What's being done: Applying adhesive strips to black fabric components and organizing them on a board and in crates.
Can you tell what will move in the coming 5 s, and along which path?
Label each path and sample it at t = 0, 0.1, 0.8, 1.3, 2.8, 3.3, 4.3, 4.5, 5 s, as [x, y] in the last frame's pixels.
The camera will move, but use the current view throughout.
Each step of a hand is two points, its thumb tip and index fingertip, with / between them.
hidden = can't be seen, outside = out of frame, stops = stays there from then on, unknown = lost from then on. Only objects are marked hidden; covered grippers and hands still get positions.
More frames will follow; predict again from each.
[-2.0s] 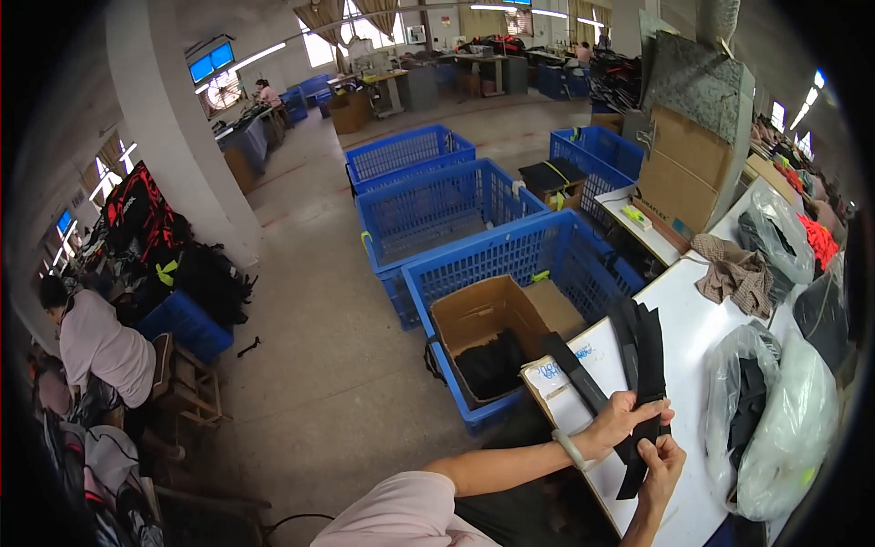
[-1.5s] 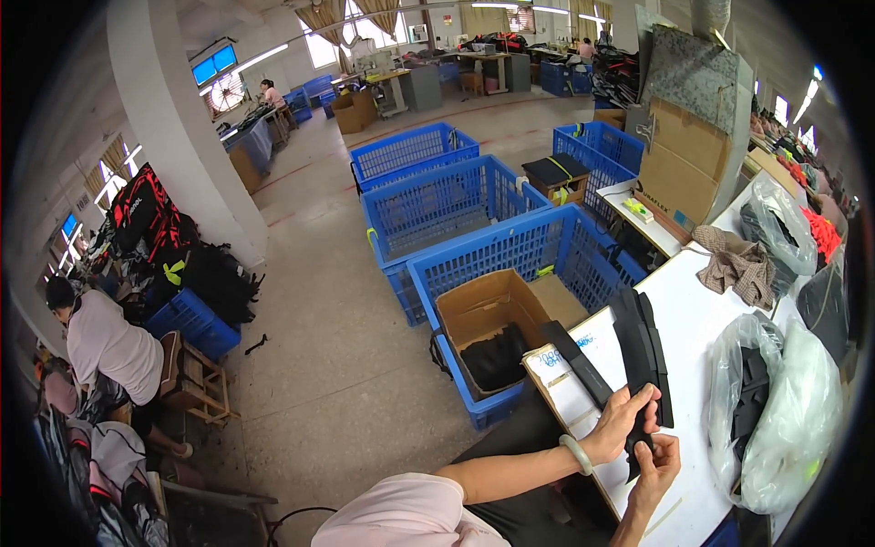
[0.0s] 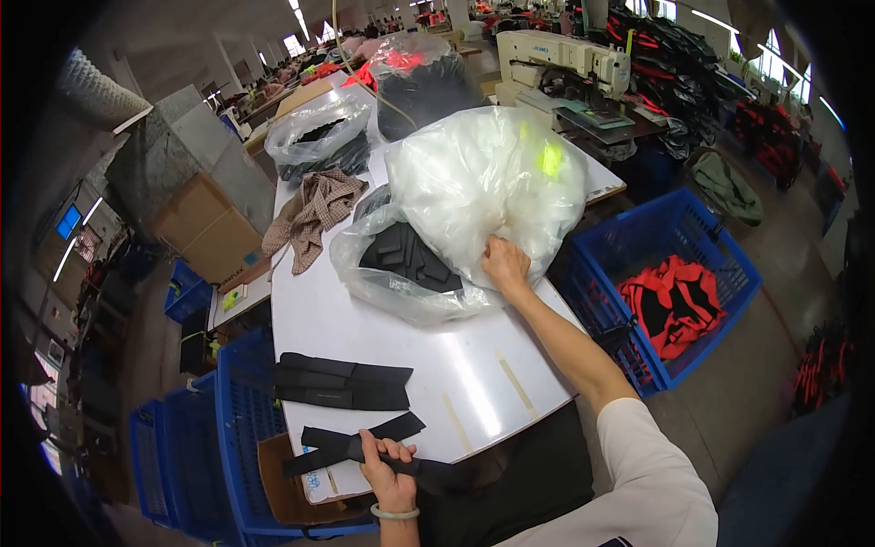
black fabric strip: [383, 454] [387, 452] [374, 456] [383, 461] [380, 438] [374, 466] [362, 469] stops
small white strip: hidden hidden hidden hidden [404, 409] [414, 446] [413, 459] [413, 474] [408, 470]
left hand: [357, 433]/[380, 450] [357, 431]/[381, 449] [360, 436]/[381, 453] [361, 437]/[381, 454] [420, 422]/[406, 406] [405, 456]/[395, 443] [328, 452]/[359, 461] [319, 449]/[351, 457] [322, 451]/[351, 459]
right hand: [491, 253]/[492, 254] [496, 244]/[497, 244] [507, 243]/[516, 232] [508, 253]/[519, 242] [429, 426]/[426, 415] [425, 461]/[422, 452] [421, 472]/[425, 458] [423, 480]/[428, 469] [409, 476]/[416, 468]

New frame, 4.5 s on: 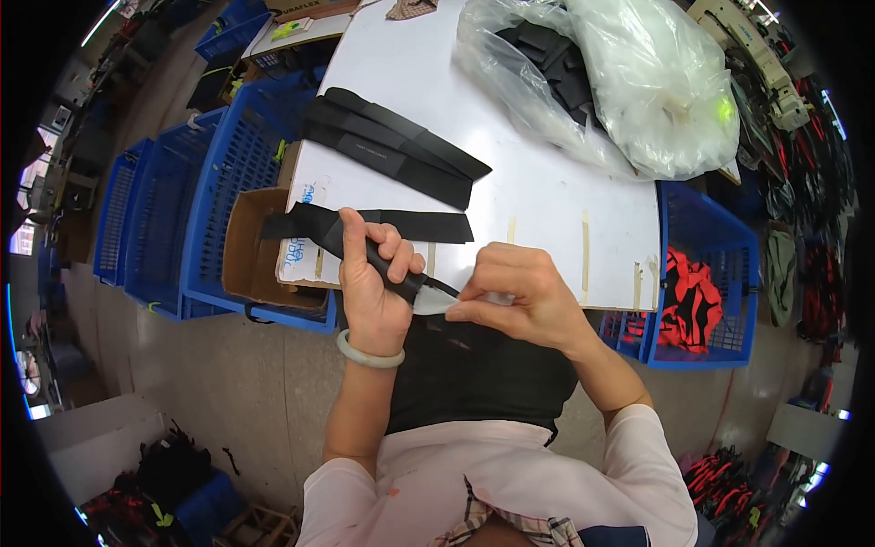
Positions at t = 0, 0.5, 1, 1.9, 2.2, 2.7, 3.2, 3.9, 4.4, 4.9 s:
black fabric strip: [379, 260] [384, 264] [379, 265] [381, 263] [381, 262] [397, 249] [393, 245] [394, 234] [416, 232] [556, 267]
small white strip: [451, 299] [446, 292] [429, 288] hidden hidden hidden hidden hidden hidden hidden
left hand: [336, 214]/[374, 242] [337, 218]/[374, 244] [331, 218]/[366, 243] [335, 217]/[369, 238] [341, 215]/[372, 236] [360, 212]/[414, 229] [367, 211]/[429, 220] [351, 194]/[397, 202] [448, 222]/[488, 206] [539, 307]/[553, 272]
right hand: [459, 313]/[475, 302] [441, 300]/[462, 294] [444, 305]/[453, 293] [421, 329]/[420, 289] [418, 332]/[415, 288] [447, 283]/[445, 264] [448, 294]/[455, 283] [449, 314]/[465, 309] [482, 279]/[483, 273] [589, 289]/[591, 273]

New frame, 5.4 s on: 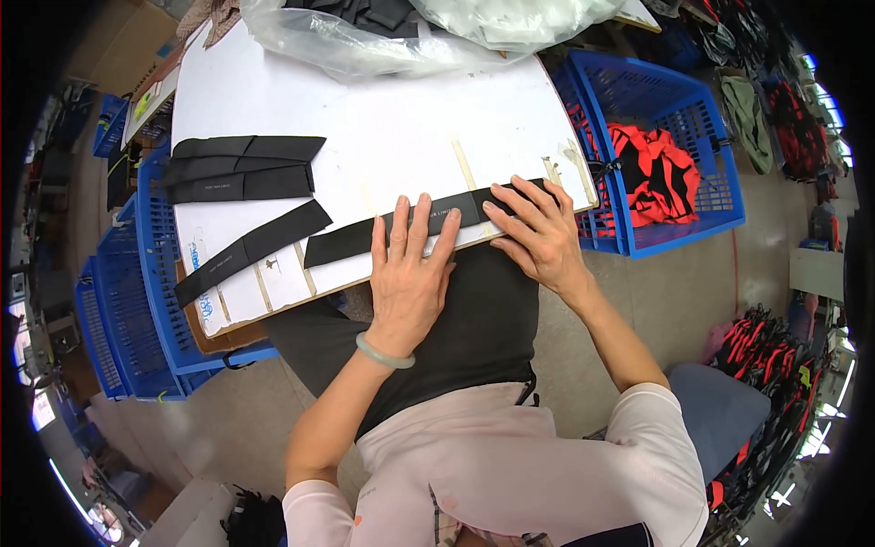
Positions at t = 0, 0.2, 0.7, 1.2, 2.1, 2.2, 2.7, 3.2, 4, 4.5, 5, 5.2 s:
black fabric strip: [431, 219] [432, 220] [433, 220] [427, 222] [434, 221] [432, 223] [438, 218] [434, 218] [436, 242] [248, 247] [231, 257] [231, 257]
black fabric strip: hidden hidden hidden hidden hidden hidden hidden hidden hidden [247, 155] [204, 228] [238, 227]
left hand: [443, 265]/[456, 216] [446, 267]/[456, 218] [454, 254]/[469, 214] [456, 252]/[469, 212] [466, 255]/[477, 215] [462, 257]/[474, 218] [448, 255]/[469, 213] [436, 253]/[464, 211] [395, 261]/[408, 227] [261, 263]/[254, 235] [190, 229]/[199, 196] [214, 226]/[227, 189]
right hand: [500, 244]/[492, 209] [500, 242]/[490, 210] [499, 239]/[492, 208] [501, 237]/[493, 206] [375, 238]/[367, 218] [375, 232]/[371, 212] [532, 196]/[542, 179] [537, 192]/[553, 183] [540, 161]/[547, 158] [238, 164]/[241, 150] [246, 227]/[233, 218] [297, 221]/[313, 199]

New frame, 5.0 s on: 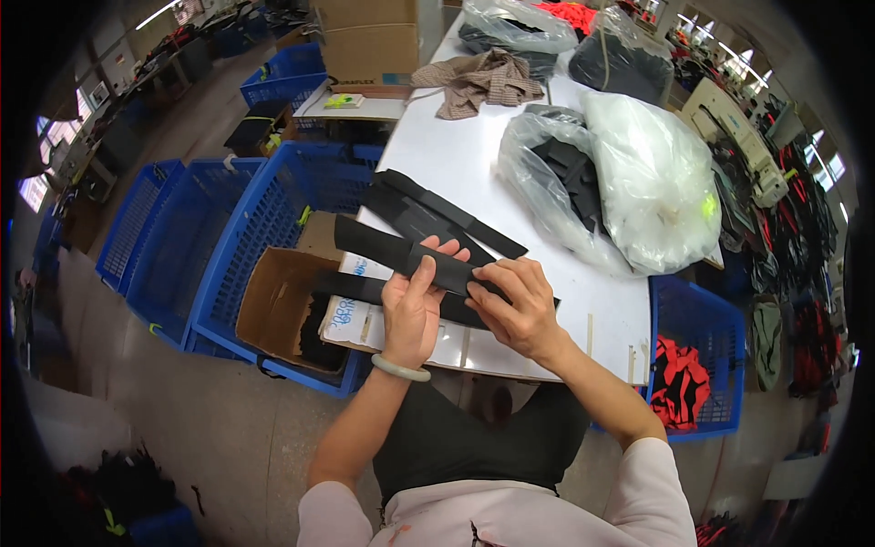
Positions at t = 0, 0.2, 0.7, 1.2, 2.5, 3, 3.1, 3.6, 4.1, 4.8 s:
black fabric strip: [440, 271] [471, 292] [491, 312] [503, 292] [527, 283] [487, 313] [475, 319] [494, 330] [484, 334] [461, 352]
left hand: [431, 263]/[437, 243] [469, 281]/[480, 263] [506, 294]/[512, 292] [502, 266]/[517, 266] [503, 245]/[526, 255] [479, 263]/[485, 295] [472, 275]/[476, 305] [494, 289]/[497, 317] [484, 295]/[488, 325] [472, 329]/[473, 355]
right hand: [478, 296]/[483, 286] [511, 316]/[525, 309] [527, 348]/[526, 350] [531, 332]/[535, 328] [532, 325]/[554, 299] [577, 398]/[578, 402] [570, 466]/[573, 473] [531, 515]/[533, 523] [586, 483]/[585, 491] [642, 232]/[645, 233]

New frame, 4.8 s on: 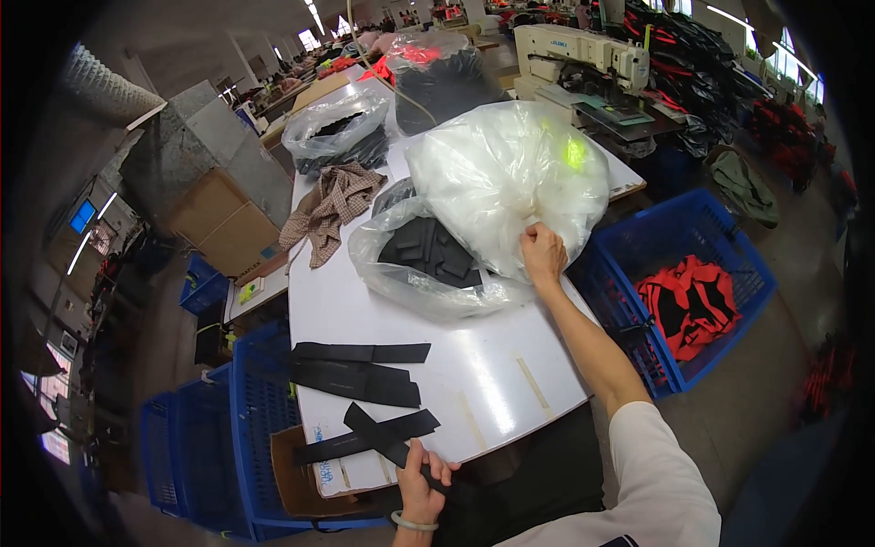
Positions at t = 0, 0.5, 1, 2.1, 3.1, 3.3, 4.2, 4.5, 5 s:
black fabric strip: [414, 461] [437, 432] [420, 445] [390, 437] [400, 436] [396, 441] [412, 442] [455, 452] [447, 446]
small white strip: hidden [471, 414] [468, 431] [457, 438] [439, 456] [434, 451] hidden hidden hidden
left hand: [413, 438]/[426, 457] [458, 416]/[454, 395] [460, 444]/[456, 418] [349, 412]/[385, 419] [349, 418]/[388, 426] [350, 420]/[388, 428] [388, 432]/[421, 442] [467, 452]/[465, 454] [422, 435]/[458, 410]
right hand: [526, 236]/[532, 234] [476, 406]/[473, 408] [471, 420]/[469, 422] [465, 442]/[474, 434] [451, 448]/[453, 442] [453, 448]/[452, 442] [465, 446]/[470, 435] [476, 446]/[481, 435] [492, 463]/[477, 451]

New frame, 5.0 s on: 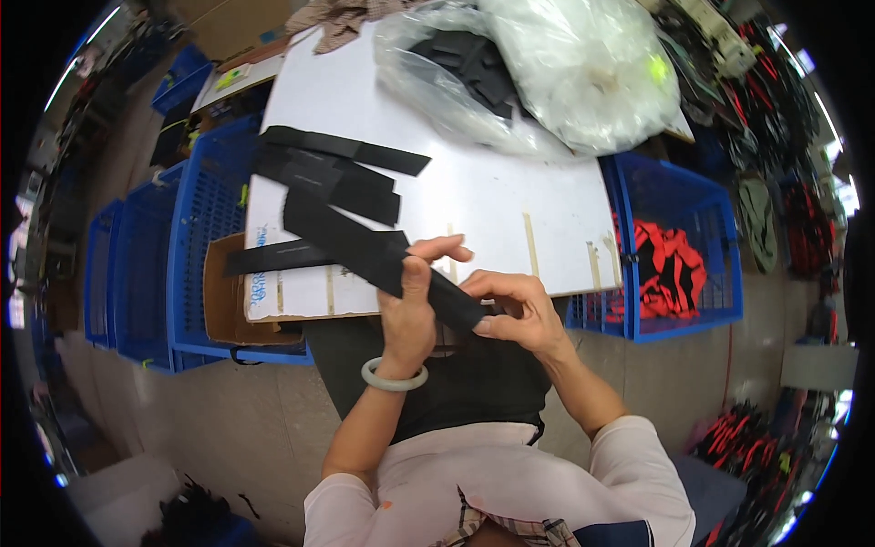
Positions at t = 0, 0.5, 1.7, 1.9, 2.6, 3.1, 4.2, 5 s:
black fabric strip: [431, 287] [453, 281] [502, 274] [502, 274] [493, 277] [495, 277] [493, 279] [480, 283]
left hand: [411, 261]/[458, 245] [415, 248]/[457, 252] [500, 304]/[518, 276] [495, 303]/[520, 275] [503, 300]/[518, 274] [502, 301]/[523, 276] [518, 303]/[530, 273] [526, 306]/[535, 275]
right hand: [477, 327]/[461, 306] [496, 297]/[492, 288] [542, 304]/[532, 278] stops

